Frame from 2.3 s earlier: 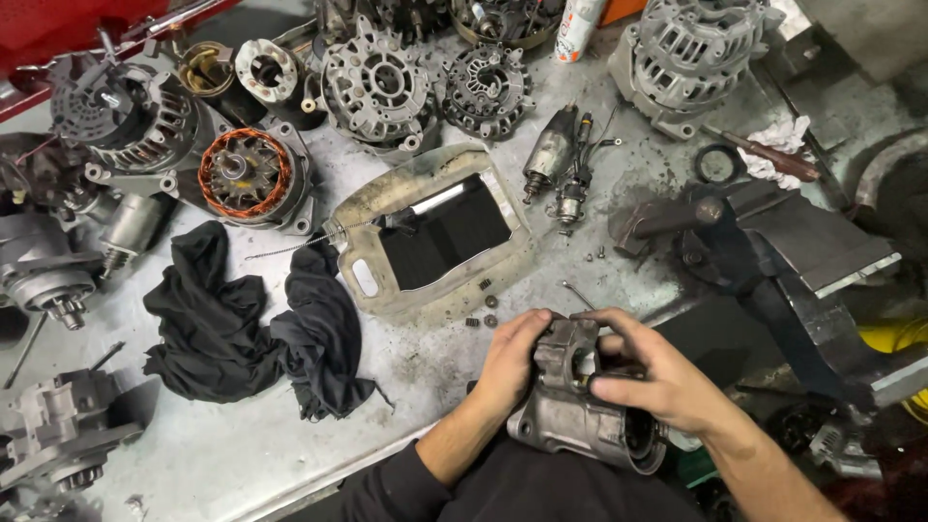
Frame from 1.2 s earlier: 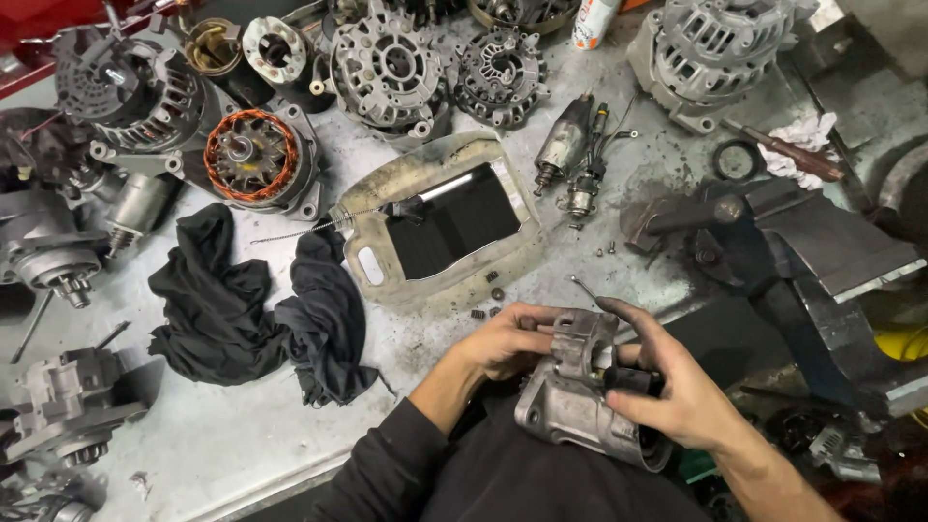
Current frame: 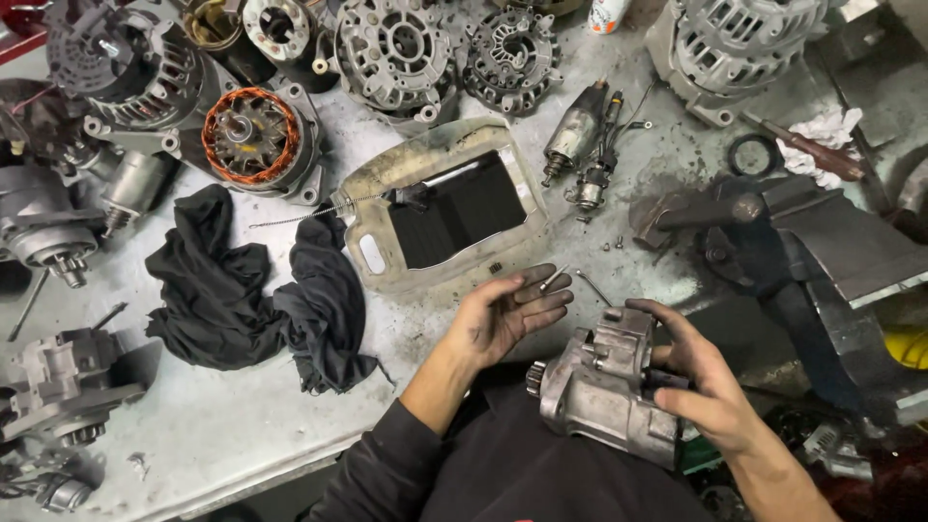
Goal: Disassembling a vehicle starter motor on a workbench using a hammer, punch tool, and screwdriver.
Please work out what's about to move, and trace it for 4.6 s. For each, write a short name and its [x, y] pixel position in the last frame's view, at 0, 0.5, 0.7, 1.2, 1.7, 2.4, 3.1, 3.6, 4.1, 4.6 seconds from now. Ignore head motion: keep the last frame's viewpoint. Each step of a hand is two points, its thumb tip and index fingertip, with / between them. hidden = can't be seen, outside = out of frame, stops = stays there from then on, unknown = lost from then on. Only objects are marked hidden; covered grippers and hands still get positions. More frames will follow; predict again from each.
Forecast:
gray starter motor gear housing: [609, 389] [613, 392] [616, 390] [630, 398] [638, 410] [631, 395] [627, 395] [621, 367] [614, 393] [714, 398]
left hand: [520, 279]/[553, 270] [541, 295]/[552, 284] [561, 299]/[564, 287] [608, 372]/[606, 349] [617, 383]/[614, 369] [536, 282]/[520, 287] [611, 366]/[619, 333] [567, 316]/[604, 319] [535, 323]/[568, 334] [671, 362]/[690, 324]
right hand: [660, 398]/[635, 307] [667, 403]/[646, 312] [666, 400]/[649, 310] [669, 384]/[656, 318] [673, 411]/[662, 339] [667, 431]/[673, 328] [656, 411]/[671, 322] [695, 321]/[659, 267] [646, 518]/[682, 353] [743, 462]/[775, 364]

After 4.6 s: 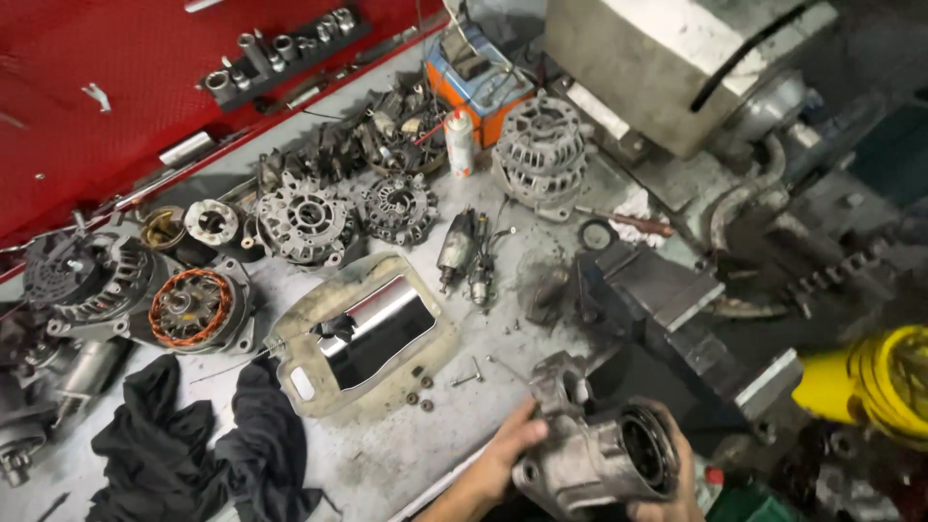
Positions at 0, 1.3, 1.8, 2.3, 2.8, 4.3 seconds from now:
gray starter motor gear housing: [594, 447] [769, 335] [755, 340] [755, 325] [753, 317] [741, 312]
left hand: [534, 425]/[558, 388] [745, 370]/[696, 285] [714, 374]/[691, 307] [736, 300]/[715, 235] [748, 256]/[744, 237] [746, 243]/[748, 234]
right hand: [637, 499]/[643, 401] [788, 373]/[808, 286] [778, 374]/[789, 282] [772, 376]/[785, 287] [766, 354]/[802, 280] [735, 333]/[809, 282]

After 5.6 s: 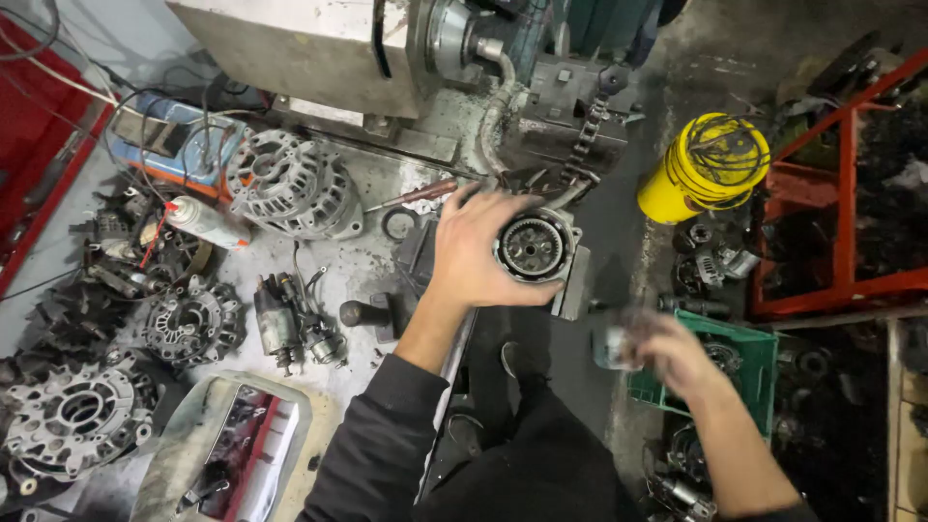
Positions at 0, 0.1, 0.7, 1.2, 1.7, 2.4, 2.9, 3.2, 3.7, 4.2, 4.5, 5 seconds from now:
gray starter motor gear housing: [528, 249] [534, 248] [536, 249] [523, 269] stops
steel vise handle: hidden [632, 249] [589, 333] [589, 333] hidden hidden hidden hidden hidden [591, 382] [627, 328] [636, 292]
left hand: [551, 284]/[537, 204] [552, 282]/[537, 203] [552, 294]/[543, 205] [523, 343]/[506, 338] [571, 354]/[555, 320] [560, 347]/[553, 340] [561, 352]/[554, 336] [556, 363]/[555, 358] [555, 371]/[556, 368] [509, 398]/[512, 398] [499, 402]/[505, 405] [467, 417]/[471, 419]
right hand: [639, 347]/[619, 316] [647, 307]/[634, 281] [579, 319]/[571, 239] [580, 328]/[572, 250] [581, 324]/[553, 259] [574, 323]/[551, 276] [584, 327]/[555, 258] [593, 326]/[569, 261] [595, 327]/[576, 263] [641, 361]/[625, 357] [718, 308]/[641, 311] [725, 281]/[666, 277]

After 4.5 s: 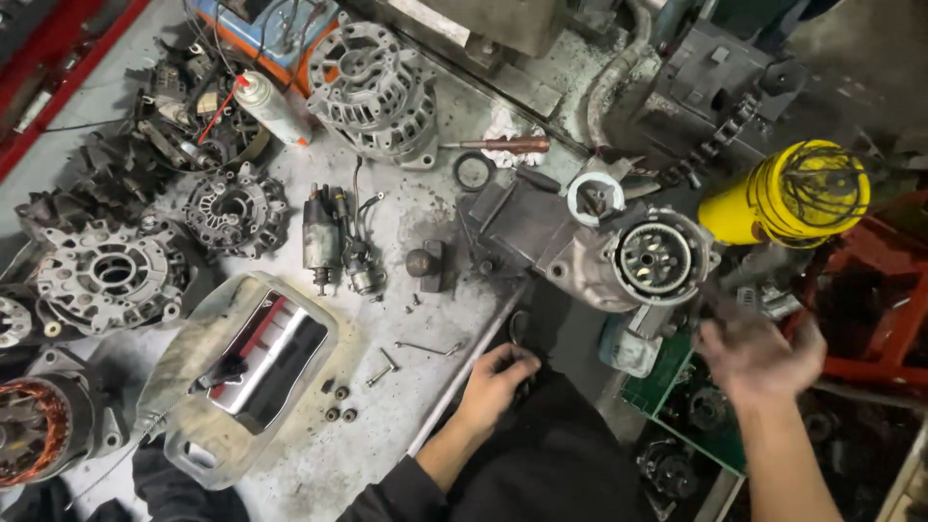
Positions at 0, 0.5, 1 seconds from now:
steel vise handle: [699, 322] [710, 284] [741, 255]
left hand: [533, 362]/[537, 367] [497, 370]/[500, 372] [491, 375]/[492, 382]
right hand: [799, 322]/[707, 305] [812, 295]/[735, 274] [817, 286]/[719, 279]

